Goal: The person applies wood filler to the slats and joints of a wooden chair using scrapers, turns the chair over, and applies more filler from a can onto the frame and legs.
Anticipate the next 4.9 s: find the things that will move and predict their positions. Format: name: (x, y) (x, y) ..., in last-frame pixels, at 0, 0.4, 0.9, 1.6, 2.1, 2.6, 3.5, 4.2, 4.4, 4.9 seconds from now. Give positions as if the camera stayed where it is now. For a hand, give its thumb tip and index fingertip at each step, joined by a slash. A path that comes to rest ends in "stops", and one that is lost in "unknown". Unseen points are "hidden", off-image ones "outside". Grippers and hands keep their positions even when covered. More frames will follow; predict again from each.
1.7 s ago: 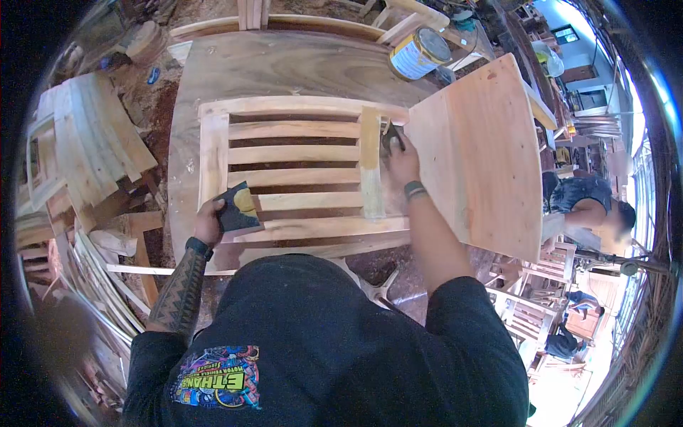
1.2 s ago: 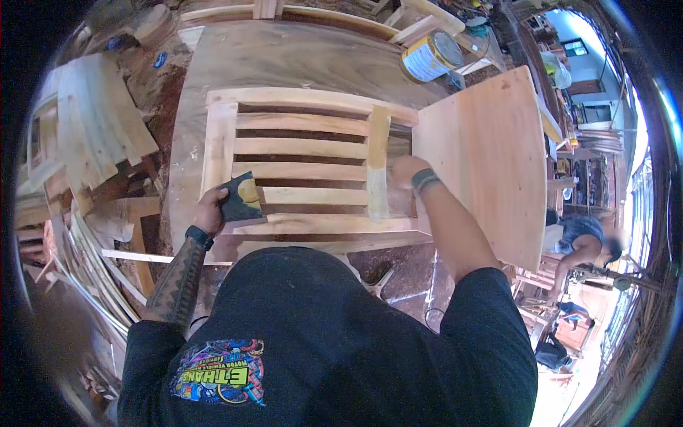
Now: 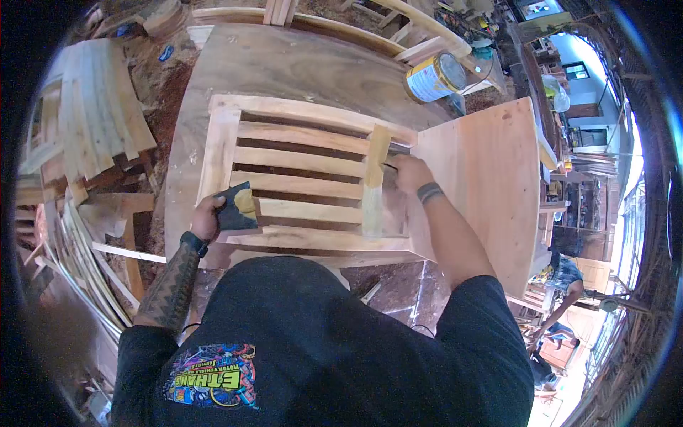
dark flat metal scraper blade: (388, 168) (383, 132) (372, 191) (371, 244) (380, 226) (372, 239) (394, 240) (376, 238) (370, 257) (363, 258)
right hand: (400, 170)/(391, 160) (380, 134)/(382, 131) (376, 200)/(373, 195) (381, 254)/(370, 235) (387, 233)/(380, 223) (382, 249)/(374, 235) (396, 255)/(394, 239) (384, 249)/(375, 232) (380, 267)/(371, 248) (372, 268)/(363, 251)

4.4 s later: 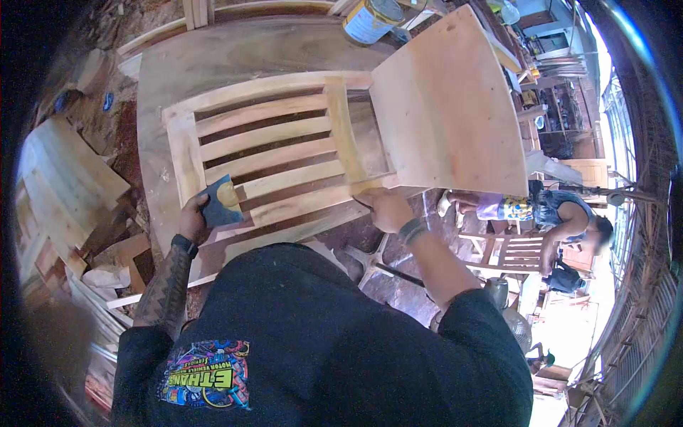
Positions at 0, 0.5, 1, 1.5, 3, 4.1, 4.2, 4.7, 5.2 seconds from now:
dark metal scraper with a lump of yellow filler: (221, 203) (222, 204) (314, 154) (343, 158) (245, 203) (241, 200) (245, 201) (241, 207) (241, 201)
dark flat metal scraper blade: (363, 203) (357, 206) (373, 149) (379, 158) (395, 175) (380, 189) (375, 202) (372, 171) (395, 173)
left hand: (203, 195)/(216, 189) (204, 196)/(217, 192) (293, 140)/(316, 129) (329, 144)/(338, 138) (237, 189)/(244, 194) (235, 186)/(242, 191) (238, 185)/(246, 190) (235, 192)/(243, 196) (235, 186)/(243, 190)
right hand: (376, 210)/(361, 194) (369, 213)/(354, 199) (382, 161)/(384, 127) (384, 183)/(383, 148) (395, 182)/(395, 171) (380, 211)/(370, 190) (384, 215)/(373, 199) (380, 166)/(379, 164) (395, 180)/(396, 170)

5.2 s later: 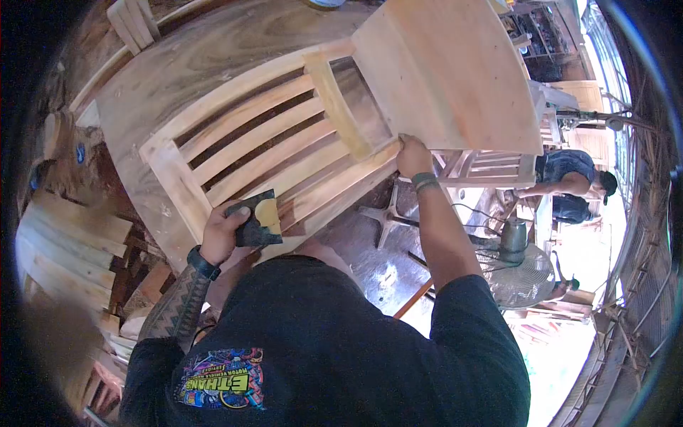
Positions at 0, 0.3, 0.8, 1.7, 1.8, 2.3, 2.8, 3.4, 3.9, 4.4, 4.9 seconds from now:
dark metal scraper with a lump of yellow filler: (257, 220) (257, 217) (259, 209) (274, 210) (268, 208) (241, 211) (243, 199) (224, 199) (228, 204) (208, 224) (229, 314)
dark flat metal scraper blade: (401, 140) (375, 163) (321, 206) (327, 204) (316, 218) (344, 193) (350, 175) (308, 212) (265, 232) (253, 177) (250, 284)
left hand: (246, 208)/(255, 208) (247, 206)/(255, 206) (245, 198)/(254, 196) (262, 198)/(271, 196) (256, 197)/(265, 196) (228, 199)/(236, 196) (231, 186)/(241, 183) (207, 188)/(219, 183) (208, 196)/(219, 186) (177, 240)/(178, 185) (215, 331)/(195, 303)
right hand: (403, 148)/(401, 136) (377, 168)/(372, 155) (331, 218)/(321, 199) (337, 215)/(329, 196) (325, 229)/(314, 209) (347, 212)/(333, 190) (356, 189)/(349, 169) (313, 218)/(302, 201) (281, 239)/(270, 228) (284, 180)/(246, 140) (268, 278)/(223, 287)

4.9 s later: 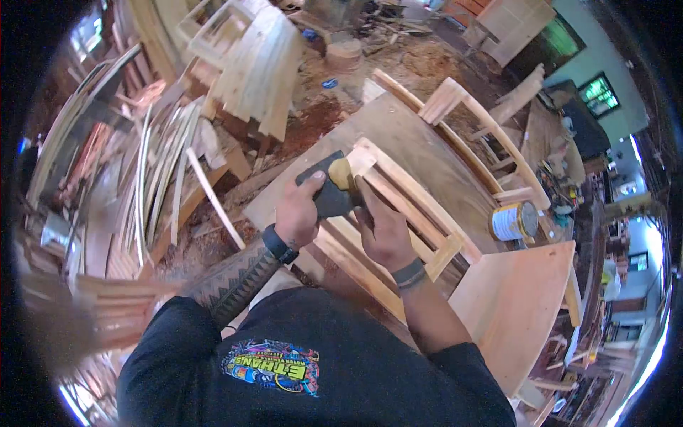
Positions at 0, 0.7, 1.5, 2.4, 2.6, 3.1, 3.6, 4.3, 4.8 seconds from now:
dark metal scraper with a lump of yellow filler: (330, 187) (248, 185) (215, 239) (221, 244) (226, 245) (244, 233) (232, 239) (236, 243) (302, 226)
dark flat metal scraper blade: (359, 199) (295, 213) (293, 213) (352, 282) (345, 255) (339, 259) (314, 233) (381, 298) (349, 214)
left hand: (322, 174)/(336, 165) (235, 180)/(239, 178) (203, 237)/(209, 233) (205, 242)/(212, 237) (214, 241)/(221, 238) (232, 227)/(239, 224) (219, 233)/(226, 229) (222, 237)/(232, 231) (278, 214)/(304, 199)
right hand: (358, 213)/(362, 178) (307, 211)/(297, 209) (302, 212)/(293, 212) (365, 280)/(352, 275) (355, 258)/(345, 251) (333, 274)/(333, 262) (326, 236)/(319, 233) (388, 299)/(383, 297) (365, 218)/(352, 195)

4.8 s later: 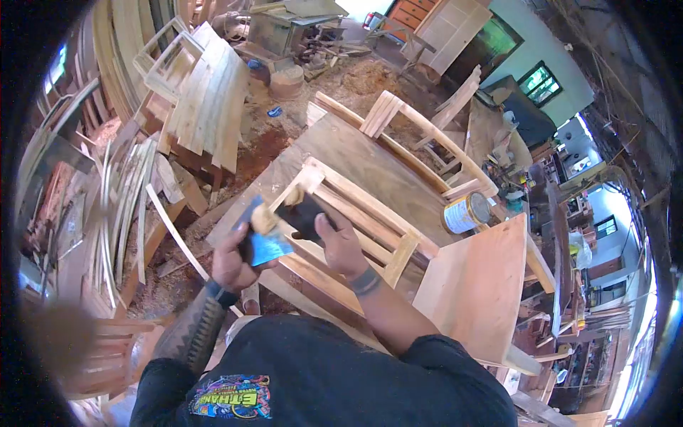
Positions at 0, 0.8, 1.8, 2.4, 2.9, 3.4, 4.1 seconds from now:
dark metal scraper with a lump of yellow filler: (263, 233) (276, 239) (291, 295) (318, 280) (331, 277) (343, 299) (252, 311)
dark flat metal scraper blade: (303, 216) (305, 236) (313, 241) (346, 247) (364, 250) (372, 268) (230, 280)
left hand: (241, 222)/(262, 209) (262, 228)/(271, 221) (277, 274)/(296, 268) (311, 258)/(319, 256) (328, 253)/(342, 247) (341, 280)/(350, 274) (228, 300)/(239, 284)
right hand: (317, 216)/(304, 199) (305, 251)/(305, 214) (324, 240)/(302, 253) (382, 277)/(345, 279) (340, 299)/(327, 293) (343, 312)/(334, 310) (274, 271)/(265, 273)

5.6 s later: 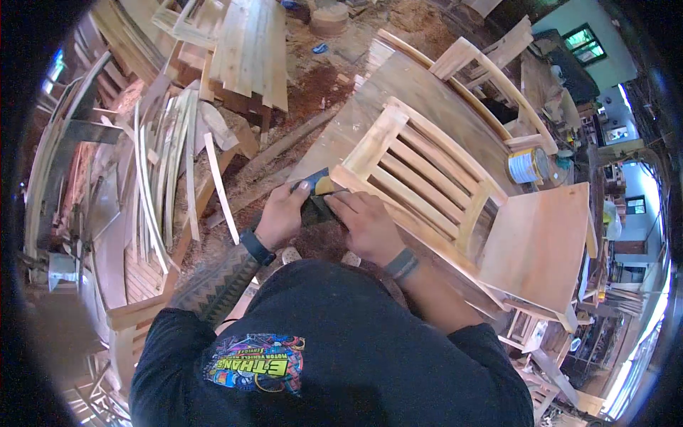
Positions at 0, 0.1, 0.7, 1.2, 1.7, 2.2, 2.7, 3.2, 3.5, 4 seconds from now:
dark metal scraper with a lump of yellow filler: (316, 197) (317, 199) (265, 183) (268, 206) (288, 168) (267, 123) (275, 109) (285, 109) (279, 110) (293, 109)
dark flat metal scraper blade: (334, 205) (335, 210) (366, 162) (406, 108) (400, 98) (394, 106) (401, 105) (386, 119) (406, 102) (384, 119)
left hand: (307, 183)/(316, 187) (308, 185)/(318, 187) (247, 178)/(257, 180) (245, 201)/(257, 200) (267, 157)/(279, 162) (257, 108)/(266, 118) (267, 94)/(274, 103) (276, 93)/(283, 104) (270, 93)/(276, 103) (285, 95)/(291, 105)
right hand: (344, 224)/(332, 199) (344, 229)/(334, 205) (372, 166)/(365, 162) (408, 107)/(403, 103) (403, 101)/(401, 99) (399, 112)/(393, 107) (406, 110)/(400, 107) (386, 127)/(389, 122) (409, 108)/(408, 107) (388, 123)/(386, 122)

